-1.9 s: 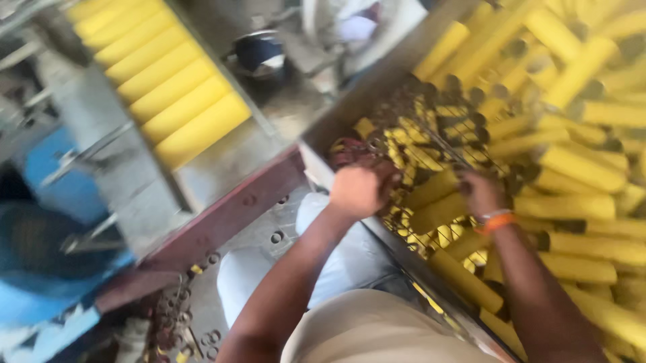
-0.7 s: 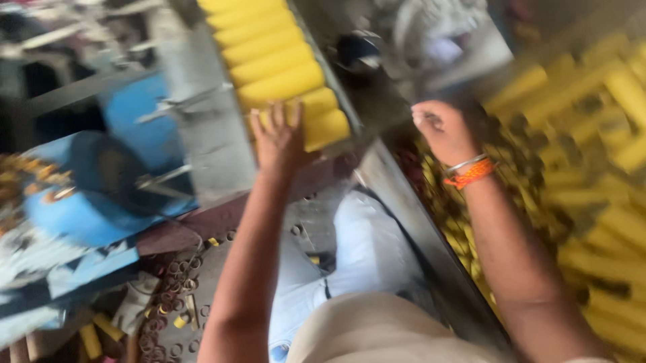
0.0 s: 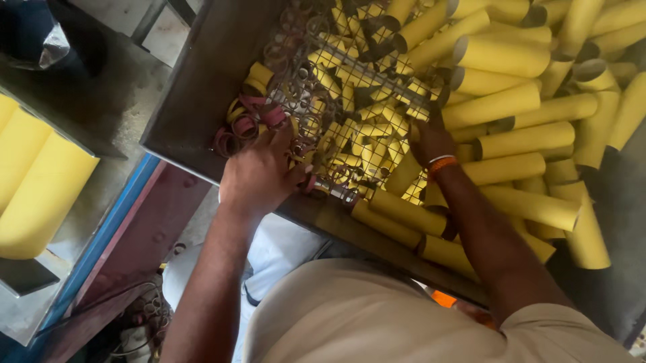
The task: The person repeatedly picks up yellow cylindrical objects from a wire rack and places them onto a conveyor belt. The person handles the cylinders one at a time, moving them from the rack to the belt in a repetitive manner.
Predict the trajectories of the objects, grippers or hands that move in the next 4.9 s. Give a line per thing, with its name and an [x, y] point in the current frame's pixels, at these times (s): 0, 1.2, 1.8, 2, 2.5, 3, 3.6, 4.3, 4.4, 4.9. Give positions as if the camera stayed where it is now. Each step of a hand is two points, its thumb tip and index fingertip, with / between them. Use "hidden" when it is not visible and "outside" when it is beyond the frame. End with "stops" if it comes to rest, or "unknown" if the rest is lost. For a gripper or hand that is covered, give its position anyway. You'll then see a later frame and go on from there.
yellow cardboard tube: hidden [146, 102] [43, 174] [61, 180] outside stops
yellow cardboard tube: [404, 173] [177, 188] [75, 225] [90, 213] [13, 208] stops
yellow cardboard tube: hidden hidden hidden hidden hidden hidden hidden [159, 137] [122, 148] [61, 176]
yellow cardboard tube: hidden hidden hidden hidden hidden hidden hidden [196, 213] [158, 215] [85, 203]
left hand: [308, 165]/[291, 120] [205, 229]/[100, 207] [139, 222]/[11, 213] [132, 212]/[16, 184] [222, 188]/[151, 146] [283, 176]/[270, 143] [289, 167]/[267, 146] [211, 263]/[61, 216] [192, 274]/[26, 234] [123, 219]/outside
right hand: [413, 136]/[412, 120] [254, 58]/outside [62, 142]/[25, 118] [70, 154]/[56, 152] [396, 130]/[399, 115] [392, 135]/[405, 132] [388, 210]/[385, 203] [183, 117]/[148, 84] [135, 125]/[105, 95] [32, 146]/[35, 139]

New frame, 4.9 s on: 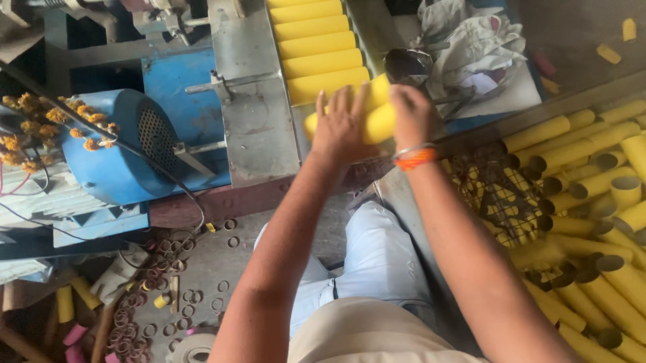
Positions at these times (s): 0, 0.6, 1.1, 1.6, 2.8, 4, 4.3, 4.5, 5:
yellow cardboard tube: [348, 106] [333, 83] stops
yellow cardboard tube: [365, 128] [326, 59] stops
yellow cardboard tube: hidden [488, 229] [461, 232] [475, 203] [338, 105] [331, 74] stops
yellow cardboard tube: hidden [499, 264] [499, 264] [488, 227] [354, 131] [336, 103] stops
yellow cardboard tube: hidden hidden hidden hidden hidden [481, 310] [498, 297] [546, 230] [418, 149]
yellow cardboard tube: hidden hidden hidden hidden hidden [468, 281] [489, 269] [548, 195] [414, 114]
left hand: [383, 153]/[361, 79] [392, 149]/[396, 97] [487, 213]/[487, 189] [493, 206]/[495, 188] [363, 154]/[343, 88] [484, 221]/[481, 191] [486, 215]/[489, 192] [488, 225]/[495, 198] [372, 176]/[355, 164]
right hand: [398, 87]/[396, 86] [529, 211]/[530, 210] [485, 220]/[494, 207] [498, 200]/[503, 188] [375, 98]/[376, 80] [475, 264]/[485, 247] [516, 263]/[514, 252] [599, 214]/[601, 204] [469, 111]/[473, 95]

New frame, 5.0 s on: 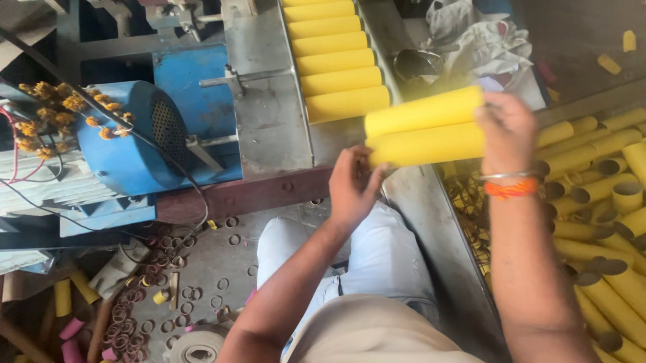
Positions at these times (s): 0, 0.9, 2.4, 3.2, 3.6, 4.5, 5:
yellow cardboard tube: [426, 145] [347, 70] stops
yellow cardboard tube: [424, 112] [467, 27] [348, 119] [336, 69] stops
yellow cardboard tube: hidden hidden hidden [514, 297] [481, 297] [340, 96] [333, 69]
yellow cardboard tube: hidden hidden hidden [508, 314] [472, 316] [350, 123] [342, 89]
left hand: [383, 167]/[368, 155] [340, 135]/[312, 109] [420, 166]/[399, 126] [474, 218]/[480, 197] [476, 226]/[478, 199] [347, 150]/[342, 81] [467, 199]/[482, 150]
right hand: [477, 111]/[483, 96] [507, 18]/outside [482, 157]/[487, 148] [472, 273]/[481, 248] [508, 312]/[529, 306] [376, 93]/[377, 91] [505, 284]/[507, 283]

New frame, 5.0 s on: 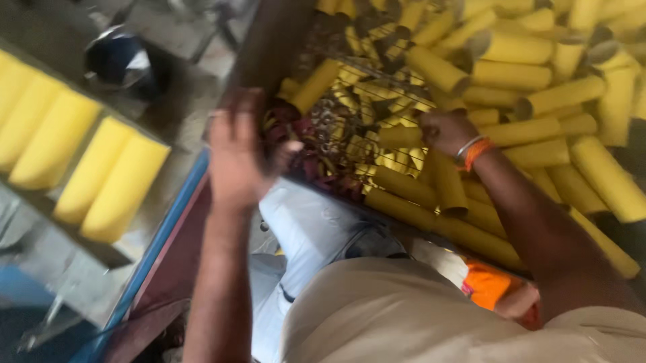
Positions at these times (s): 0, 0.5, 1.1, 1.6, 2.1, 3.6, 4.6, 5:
yellow cardboard tube: hidden hidden hidden [449, 138] [142, 115] [42, 149] stops
yellow cardboard tube: [447, 182] [447, 182] [446, 191] [475, 177] [163, 160] [69, 166] stops
yellow cardboard tube: [402, 137] [402, 137] [402, 137] [402, 137] hidden [407, 122] [105, 173] [85, 176]
yellow cardboard tube: hidden hidden hidden hidden hidden [428, 161] [143, 189] [113, 192]
left hand: [295, 145]/[252, 96] [341, 155]/[325, 117] [342, 151]/[328, 121] [356, 144]/[329, 97] [195, 192]/[76, 142] [344, 154]/[335, 119] [167, 214]/[65, 182] [200, 179]/[122, 141]
right hand: [423, 134]/[424, 131] [469, 137]/[466, 130] [431, 169]/[421, 159] [483, 129]/[482, 119] [140, 103]/[112, 84] [444, 113]/[453, 108] [103, 161]/[91, 153] [328, 84]/[329, 76]

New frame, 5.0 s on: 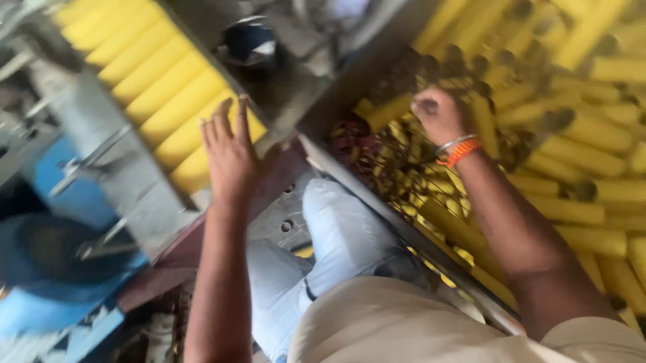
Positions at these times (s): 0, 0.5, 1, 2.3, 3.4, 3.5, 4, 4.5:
yellow cardboard tube: hidden hidden [525, 96] [250, 105] [187, 133] stops
yellow cardboard tube: hidden [477, 136] [457, 112] [274, 138] [205, 154] stops
yellow cardboard tube: hidden hidden hidden hidden [520, 198] [520, 198] [508, 190] [430, 106]
yellow cardboard tube: hidden hidden hidden hidden [533, 220] [533, 220] [491, 204] [434, 153]
left hand: [287, 149]/[245, 98] [410, 189]/[407, 163] [425, 154]/[426, 141] [285, 171]/[219, 115] [461, 236]/[476, 192] [452, 238]/[465, 198] [454, 222]/[457, 181] [368, 201]/[338, 149]
right hand: [411, 104]/[413, 98] [479, 168]/[504, 157] [487, 110]/[512, 97] [286, 90]/[275, 71] [560, 211]/[578, 202] [559, 218]/[584, 202] [530, 197]/[537, 191] [487, 109]/[500, 71]

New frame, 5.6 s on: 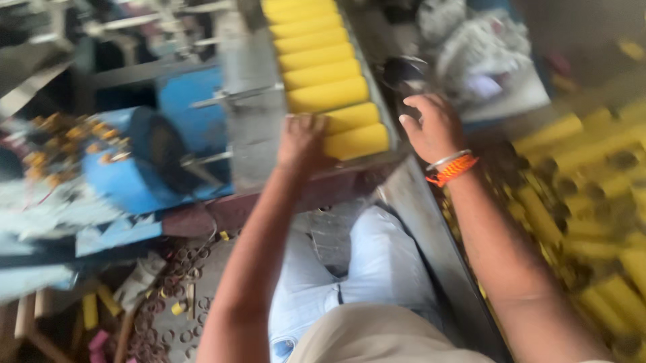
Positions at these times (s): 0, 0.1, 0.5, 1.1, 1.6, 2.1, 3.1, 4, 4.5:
yellow cardboard tube: [341, 120] [344, 109] [329, 80] stops
yellow cardboard tube: [350, 143] [351, 132] [335, 103] stops
yellow cardboard tube: [495, 216] [495, 216] [495, 216] [481, 217] [515, 265] [439, 101] [317, 85] stops
yellow cardboard tube: hidden hidden [505, 286] [505, 286] [537, 313] [441, 139] [326, 110] stops
yellow cardboard tube: [542, 201] [542, 201] [542, 201] [542, 201] [542, 201] [542, 201] [542, 201] [518, 177] [552, 167]
left hand: [339, 164]/[323, 112] [344, 158]/[329, 102] [481, 234]/[501, 194] [491, 234]/[509, 210] [509, 235]/[522, 204] [394, 190]/[371, 137] [466, 214]/[475, 174] [479, 224]/[471, 200] [473, 228]/[468, 198]
right hand: [405, 117]/[409, 102] [452, 140]/[456, 127] [514, 267]/[520, 260] [492, 246]/[495, 237] [550, 269]/[543, 257] [494, 112]/[502, 96] [472, 243]/[473, 244] [515, 199]/[517, 203] [544, 194]/[547, 195]

